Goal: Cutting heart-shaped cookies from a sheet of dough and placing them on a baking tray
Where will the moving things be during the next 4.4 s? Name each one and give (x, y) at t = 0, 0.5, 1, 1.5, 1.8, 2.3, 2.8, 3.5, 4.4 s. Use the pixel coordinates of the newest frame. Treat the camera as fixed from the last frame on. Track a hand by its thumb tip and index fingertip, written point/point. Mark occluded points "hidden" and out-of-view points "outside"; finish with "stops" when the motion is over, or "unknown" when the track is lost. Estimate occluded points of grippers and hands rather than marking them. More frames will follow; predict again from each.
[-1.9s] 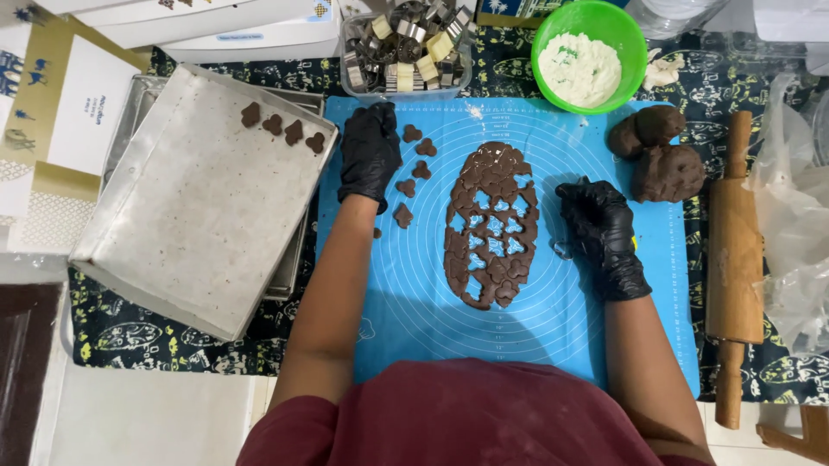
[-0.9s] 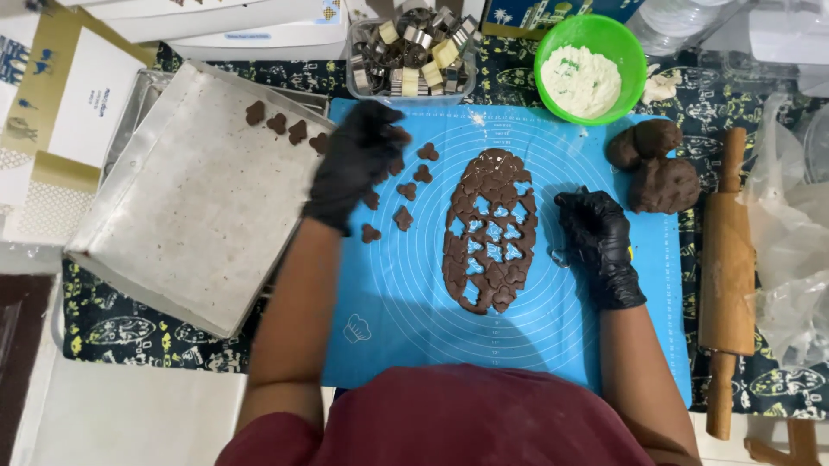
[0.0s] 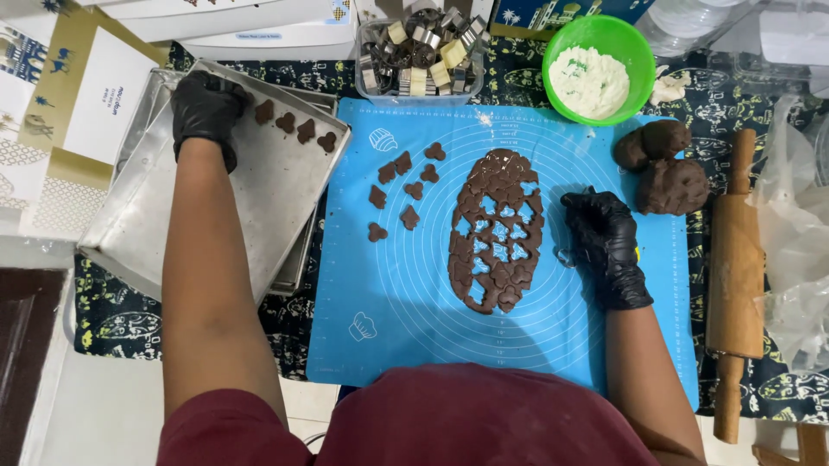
diamond-shaped chocolate cookie: (403, 163) (403, 163) (403, 163) (403, 163) (403, 163) (408, 165) (382, 135) (223, 93) (231, 91)
left hand: (246, 94)/(233, 96) (241, 92)/(224, 88) (238, 84)/(226, 62) (388, 125)/(375, 112) (396, 121)/(387, 108) (417, 141)/(416, 128) (378, 132)/(374, 111) (223, 92)/(210, 81) (230, 87)/(229, 83)

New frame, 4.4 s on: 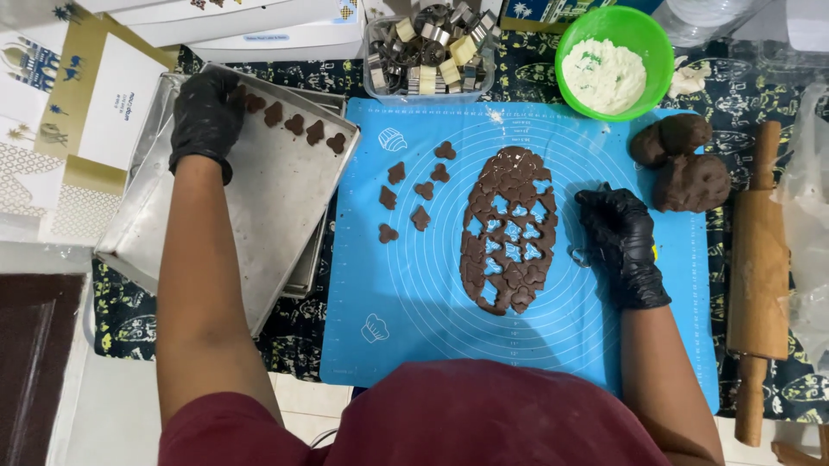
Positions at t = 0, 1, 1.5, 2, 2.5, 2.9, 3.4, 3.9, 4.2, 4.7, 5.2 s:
club-shaped chocolate cookie: (424, 190) (424, 190) (424, 190) (427, 193) (205, 94) (205, 79) (216, 78) (222, 87) stops
left hand: (239, 89)/(238, 86) (366, 160)/(363, 140) (414, 197)/(403, 159) (398, 171)/(392, 149) (160, 111)/(177, 96) (174, 87)/(164, 87) (185, 81)/(183, 94) (203, 87)/(206, 91) (213, 87)/(209, 101) (214, 93)/(211, 97) (183, 88)/(189, 83)

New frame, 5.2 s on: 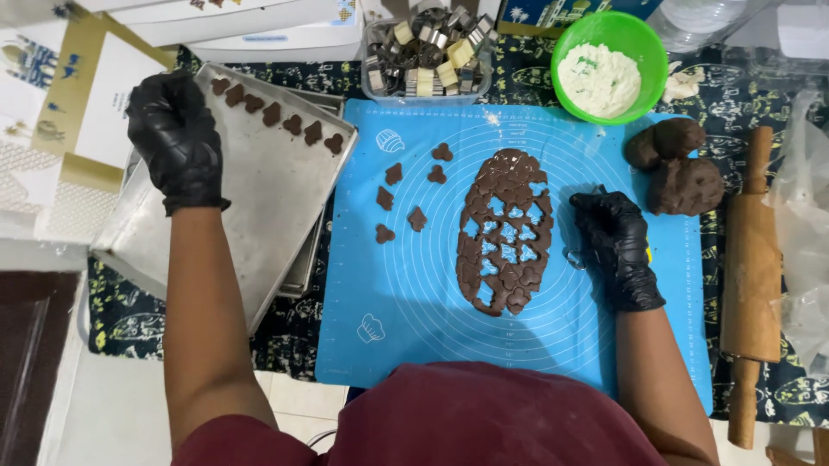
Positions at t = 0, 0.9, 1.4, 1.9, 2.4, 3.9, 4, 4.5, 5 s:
club-shaped chocolate cookie: (293, 124) (293, 124) (293, 124) hidden hidden (307, 128) stops
left hand: (181, 84)/(187, 79) (338, 141)/(331, 122) (346, 143)/(337, 127) (320, 142)/(304, 118) (329, 143)/(314, 121) (310, 136)/(301, 119) (309, 140)/(304, 123) (273, 117)/(260, 111) (282, 111)/(274, 112)

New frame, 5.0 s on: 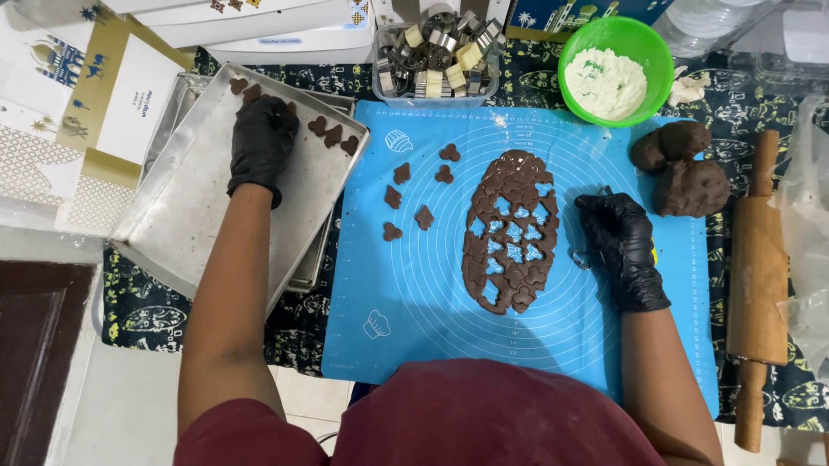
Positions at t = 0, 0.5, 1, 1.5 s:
left hand: (294, 108)/(286, 109) (306, 110)/(289, 108) (295, 105)/(281, 101) (274, 103)/(262, 90)

